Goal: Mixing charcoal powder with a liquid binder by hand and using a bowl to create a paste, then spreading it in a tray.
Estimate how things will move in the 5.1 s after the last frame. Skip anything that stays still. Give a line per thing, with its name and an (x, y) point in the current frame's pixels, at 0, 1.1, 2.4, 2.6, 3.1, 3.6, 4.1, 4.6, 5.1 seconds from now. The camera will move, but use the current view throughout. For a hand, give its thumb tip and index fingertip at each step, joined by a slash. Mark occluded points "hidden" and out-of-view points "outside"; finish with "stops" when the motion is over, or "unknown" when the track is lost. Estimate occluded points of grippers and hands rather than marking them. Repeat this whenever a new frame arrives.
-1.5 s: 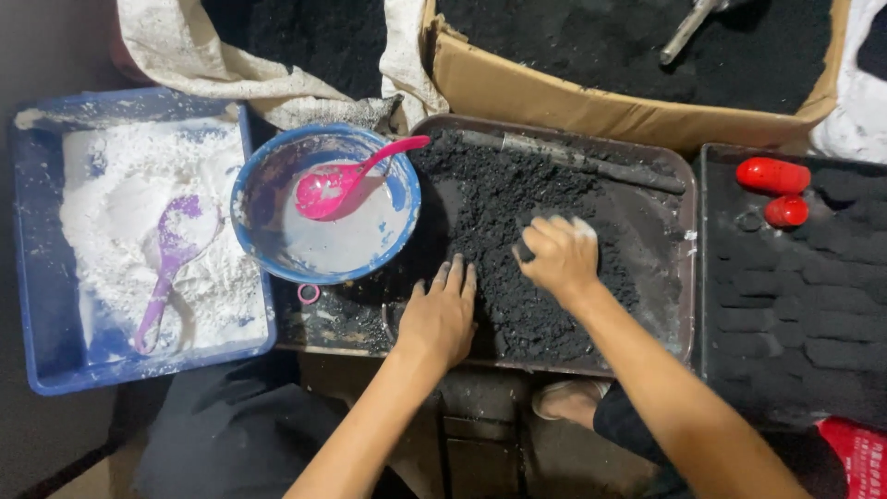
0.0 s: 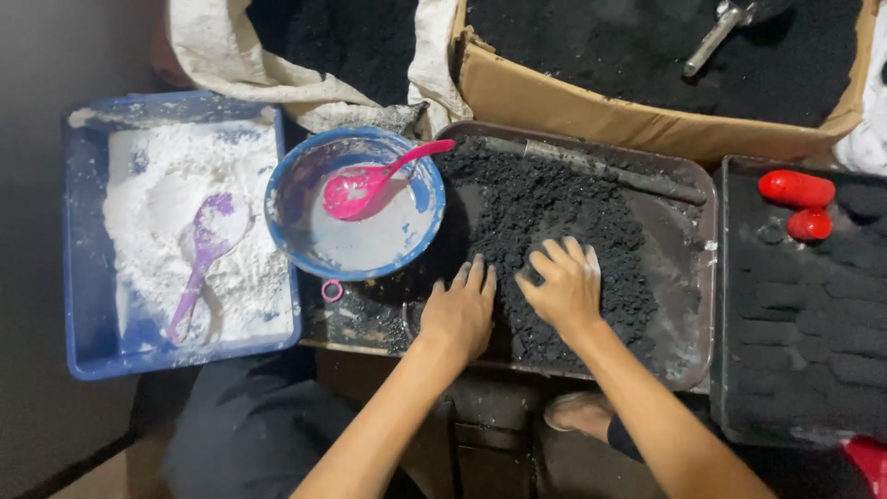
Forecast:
right hand: (522, 270)/(535, 269) (548, 305)/(548, 274) (566, 246)/(582, 230) (564, 307)/(584, 263) (543, 262)/(554, 272) (550, 211)/(569, 222) (548, 227)/(558, 218) (539, 286)/(566, 264) (540, 267)/(552, 253)

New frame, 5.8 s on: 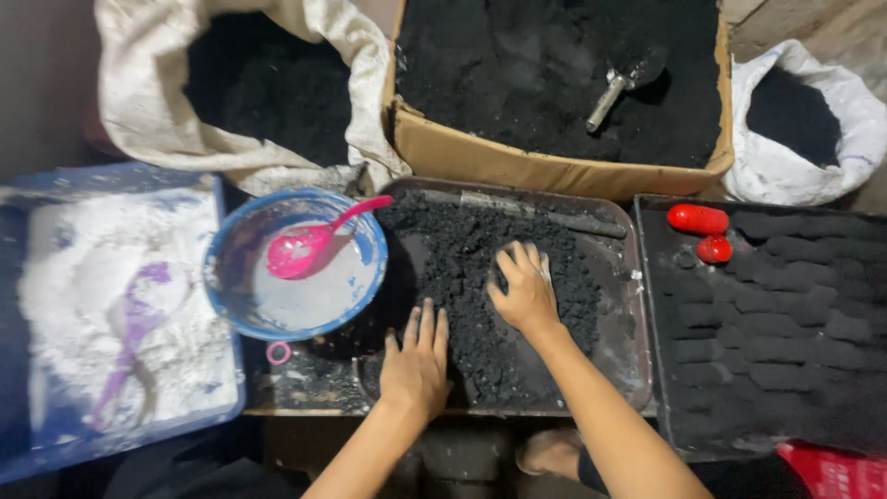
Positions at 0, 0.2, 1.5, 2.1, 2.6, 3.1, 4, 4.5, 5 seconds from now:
left hand: (454, 379)/(443, 311) (455, 384)/(444, 313) (454, 386)/(443, 314) (452, 383)/(443, 312) (455, 383)/(444, 310) (453, 386)/(443, 314) (631, 478)/(677, 463) unknown
right hand: (492, 278)/(502, 268) (496, 307)/(499, 277) (541, 303)/(566, 285) (531, 294)/(550, 270) (529, 274)/(544, 256) (528, 291)/(544, 281) (531, 285)/(547, 276) stops

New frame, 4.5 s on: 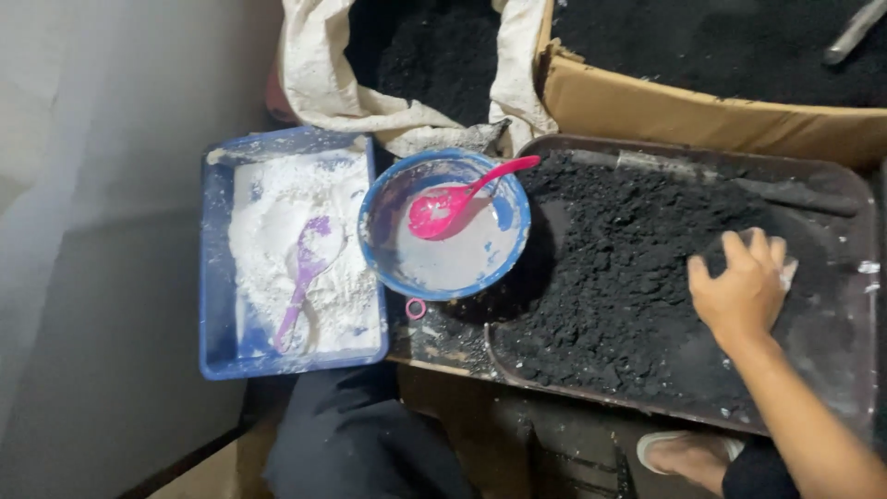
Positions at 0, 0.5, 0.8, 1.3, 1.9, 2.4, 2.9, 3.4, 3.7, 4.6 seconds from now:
clumpy damp charcoal mixture: (638, 270) (637, 271) (644, 257) (635, 256) (639, 257) (642, 253) (648, 258) (645, 261) (648, 267) (636, 264)
right hand: (700, 258)/(723, 258) (702, 260)/(722, 253) (692, 266)/(737, 244) (624, 276)/(651, 251) (631, 276)/(658, 254) (636, 273)/(654, 254) (635, 278)/(657, 253) (621, 252)/(644, 228) (620, 245)/(647, 243) (646, 249)/(664, 241)

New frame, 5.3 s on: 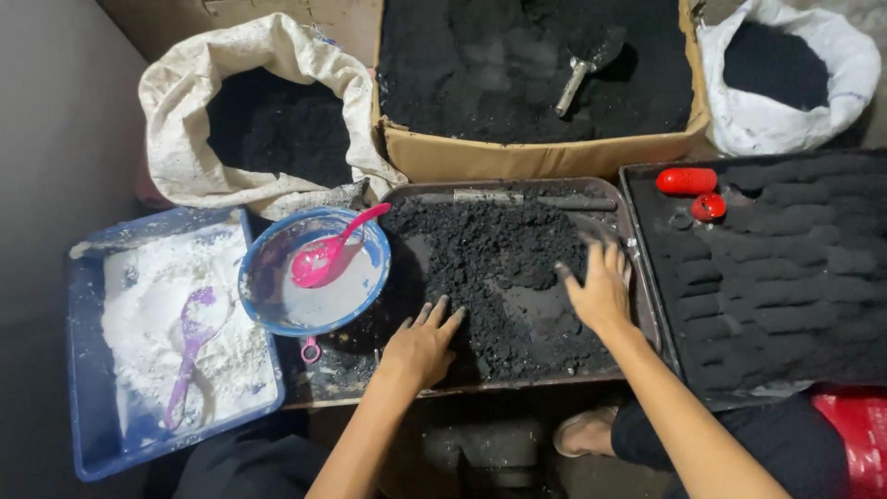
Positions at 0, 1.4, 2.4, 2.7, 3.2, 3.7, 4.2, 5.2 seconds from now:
clumpy damp charcoal mixture: (496, 277) (500, 274) (495, 269) (498, 272) (501, 271) (482, 268) (503, 267) (495, 257)
left hand: (452, 357)/(461, 310) (452, 357)/(460, 307) (431, 344)/(448, 302) (432, 334)/(449, 306) (428, 336)/(445, 319) (439, 336)/(448, 315) (436, 321)/(436, 318) (459, 339)/(463, 307)
right hand: (561, 267)/(586, 245) (482, 269)/(495, 261) (442, 350)/(442, 317) (433, 327)/(442, 310) (426, 274)/(439, 267) (456, 324)/(453, 283) (465, 334)/(466, 309) (509, 265)/(522, 270)

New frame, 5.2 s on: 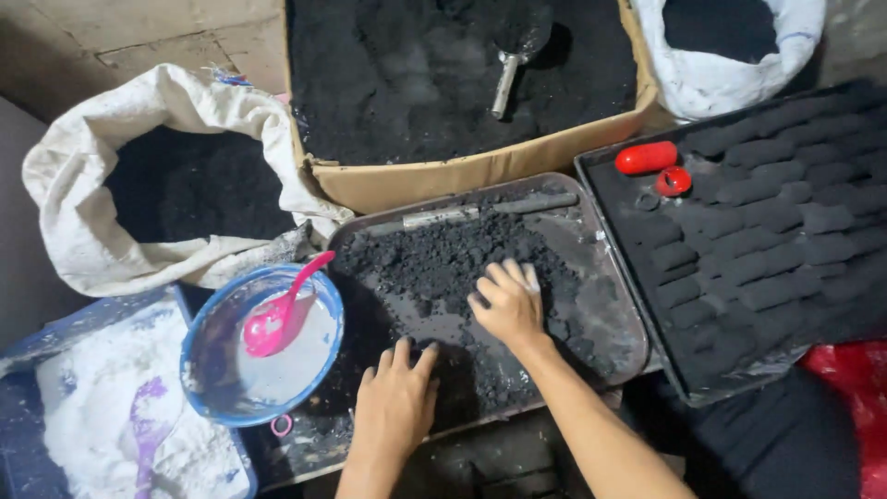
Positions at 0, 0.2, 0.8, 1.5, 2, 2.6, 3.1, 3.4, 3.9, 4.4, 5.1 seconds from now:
clumpy damp charcoal mixture: (457, 284) (456, 281) (458, 294) (464, 292) (463, 289) (459, 300) (458, 293) (453, 288) (448, 291) (454, 300) (451, 302)
left hand: (433, 383)/(431, 348) (439, 401)/(429, 346) (430, 408)/(427, 354) (437, 425)/(430, 378) (427, 415)/(427, 378) (417, 395)/(420, 366) (414, 409)/(421, 373) (409, 407)/(416, 379) (420, 387)/(426, 358) (417, 401)/(425, 375) (419, 389)/(430, 361)
right hand: (474, 290)/(488, 293) (482, 275)/(519, 249) (485, 313)/(495, 287) (459, 354)/(460, 334) (447, 326)/(446, 308) (459, 356)/(466, 327) (442, 333)/(447, 318) (424, 300)/(434, 286) (457, 288)/(464, 273) (555, 388)/(569, 358) (490, 315)/(485, 304)

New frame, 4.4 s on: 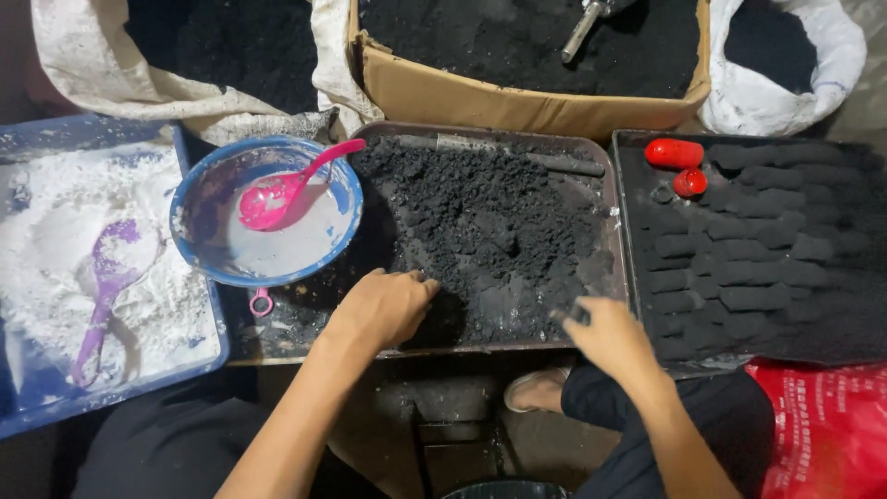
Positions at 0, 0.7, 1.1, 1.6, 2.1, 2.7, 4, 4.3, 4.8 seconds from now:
blue plastic bowl: (266, 211) (266, 211) (266, 211) (266, 211) (266, 211) (266, 211) (269, 212) (264, 208) (283, 192)
pink plastic ladle: (288, 190) (288, 190) (288, 190) (288, 190) (288, 190) (288, 190) (295, 192) (293, 192) (314, 167)
long grey metal tool: (503, 152) (503, 152) (503, 152) (503, 152) (503, 152) (503, 152) (493, 182) (494, 190) (492, 201)
clumpy damp charcoal mixture: (478, 225) (469, 229) (456, 228) (466, 227) (468, 232) (458, 238) (463, 258) stops
left hand: (417, 312)/(428, 291) (424, 301)/(438, 278) (429, 298)/(439, 274) (405, 295)/(423, 270) (392, 280)/(407, 269) (192, 247)/(165, 230) (205, 250)/(166, 243) (207, 241)/(166, 230) (227, 242)/(172, 208)
right hand: (554, 329)/(570, 308) (507, 249)/(502, 240) (495, 202)/(487, 203) (473, 326)/(461, 290) (388, 340)/(379, 299) (471, 299)/(468, 287) (508, 183)/(505, 164) (504, 194)/(499, 171) (526, 210)/(528, 183)

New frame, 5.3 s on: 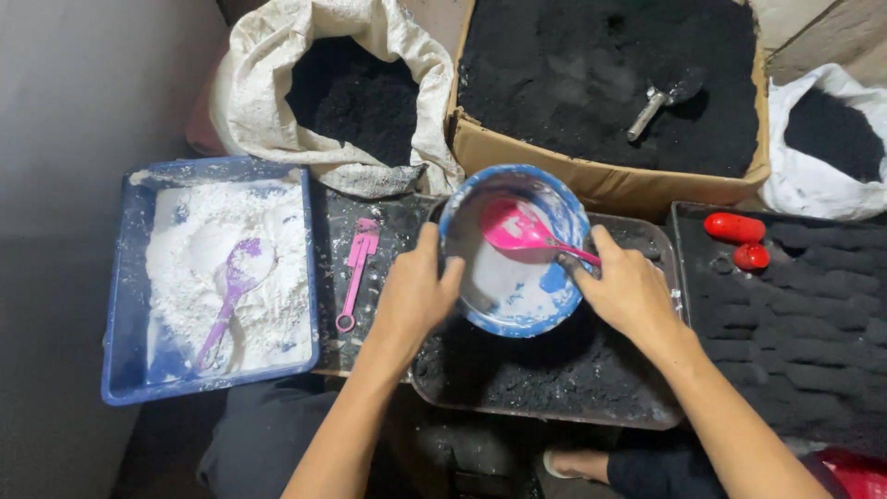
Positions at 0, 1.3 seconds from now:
blue plastic bowl: (514, 251) (508, 275)
pink plastic ladle: (535, 237) (567, 226)
left hand: (465, 261)/(445, 237) (466, 257)/(468, 221)
right hand: (567, 268)/(585, 245) (544, 231)/(526, 225)

